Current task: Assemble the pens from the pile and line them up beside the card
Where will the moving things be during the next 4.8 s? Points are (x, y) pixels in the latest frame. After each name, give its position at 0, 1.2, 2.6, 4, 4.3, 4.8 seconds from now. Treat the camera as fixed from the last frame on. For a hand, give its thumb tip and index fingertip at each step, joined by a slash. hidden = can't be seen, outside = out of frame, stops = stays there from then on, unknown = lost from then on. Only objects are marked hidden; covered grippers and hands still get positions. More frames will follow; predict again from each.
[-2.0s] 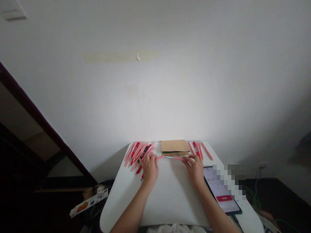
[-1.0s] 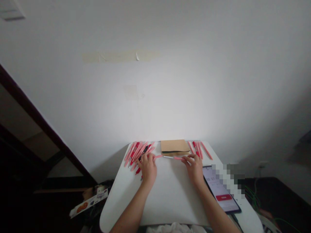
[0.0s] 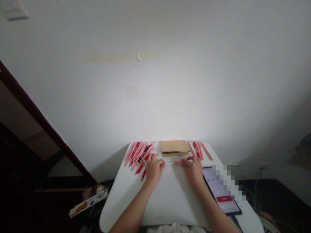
white pen refill: (169, 163) (166, 160) (164, 158) (158, 157) (157, 155) (157, 155)
left hand: (163, 165)/(165, 164) (160, 164)/(161, 161) (158, 161)/(158, 162) (156, 163)/(155, 162) (160, 163)/(160, 161) (166, 167)/(167, 166)

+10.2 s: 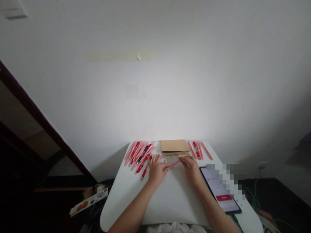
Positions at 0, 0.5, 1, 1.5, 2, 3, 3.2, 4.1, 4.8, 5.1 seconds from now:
left hand: (169, 168)/(170, 168) (169, 167)/(170, 167) (168, 167)/(169, 167) (167, 167)/(168, 167) (167, 166)/(167, 166) (166, 165)/(167, 165) (164, 163)/(165, 164) (157, 162)/(157, 161) (156, 160)/(156, 160) (157, 158)/(157, 159)
right hand: (181, 160)/(178, 158) (181, 159)/(178, 159) (183, 159)/(180, 158) (184, 162)/(180, 159) (183, 164)/(177, 162) (176, 167)/(172, 161) (176, 167)/(172, 161) (181, 165)/(177, 161) stops

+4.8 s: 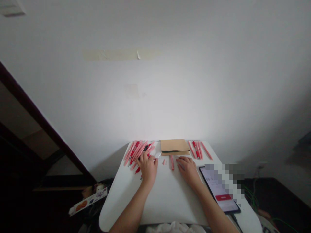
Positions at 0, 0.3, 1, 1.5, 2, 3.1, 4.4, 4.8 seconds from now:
white pen refill: (158, 157) (160, 155) (169, 163) (171, 163) (173, 161) (175, 159) (172, 161) (173, 161)
left hand: (155, 159)/(155, 160) (156, 158)/(156, 159) (164, 162)/(165, 163) (165, 163)/(166, 163) (162, 161)/(162, 161) (154, 164)/(154, 162) (165, 163)/(165, 160) (163, 162)/(164, 162)

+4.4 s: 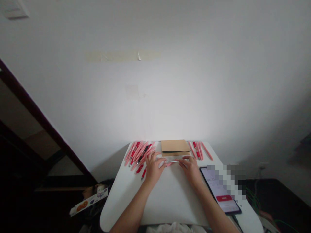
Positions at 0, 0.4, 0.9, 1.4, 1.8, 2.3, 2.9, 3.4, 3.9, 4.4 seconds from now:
white pen refill: (173, 162) (173, 162) (175, 160) (175, 160) (175, 160) (173, 162) (171, 164) (168, 159) (163, 159) (163, 159)
left hand: (165, 163)/(166, 160) (163, 162)/(165, 162) (160, 163)/(161, 164) (160, 163)/(160, 163) (160, 163)/(160, 163) (164, 164)/(163, 162) (167, 166)/(167, 165) (162, 162)/(161, 165) (159, 164)/(160, 165) (160, 165)/(160, 166)

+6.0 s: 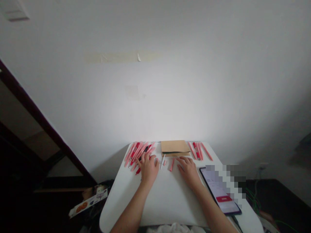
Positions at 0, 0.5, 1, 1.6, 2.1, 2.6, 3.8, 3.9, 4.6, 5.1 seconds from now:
small pink pen end cap: (165, 162) (165, 162) (165, 162) hidden hidden hidden (166, 158) (166, 157) (170, 159) (170, 160)
small pink pen clicker: (165, 165) (165, 165) (165, 165) (165, 164) (165, 164) (165, 163) (160, 158) (161, 158) (164, 160) (165, 160)
left hand: (156, 160)/(156, 157) (156, 160)/(155, 159) (157, 160)/(157, 159) (163, 164)/(164, 164) (163, 164)/(164, 165) (164, 164)/(165, 166) (157, 159)/(158, 160) (157, 159)/(158, 160) (163, 161)/(164, 162) (163, 162)/(164, 162)
right hand: (179, 165)/(175, 159) (180, 165)/(176, 161) (180, 163)/(177, 158) (180, 164)/(178, 161) (180, 164)/(177, 162) (174, 161)/(171, 159) (168, 160)/(166, 162) (169, 158)/(167, 160) (173, 161)/(170, 160) (172, 162)/(170, 161)

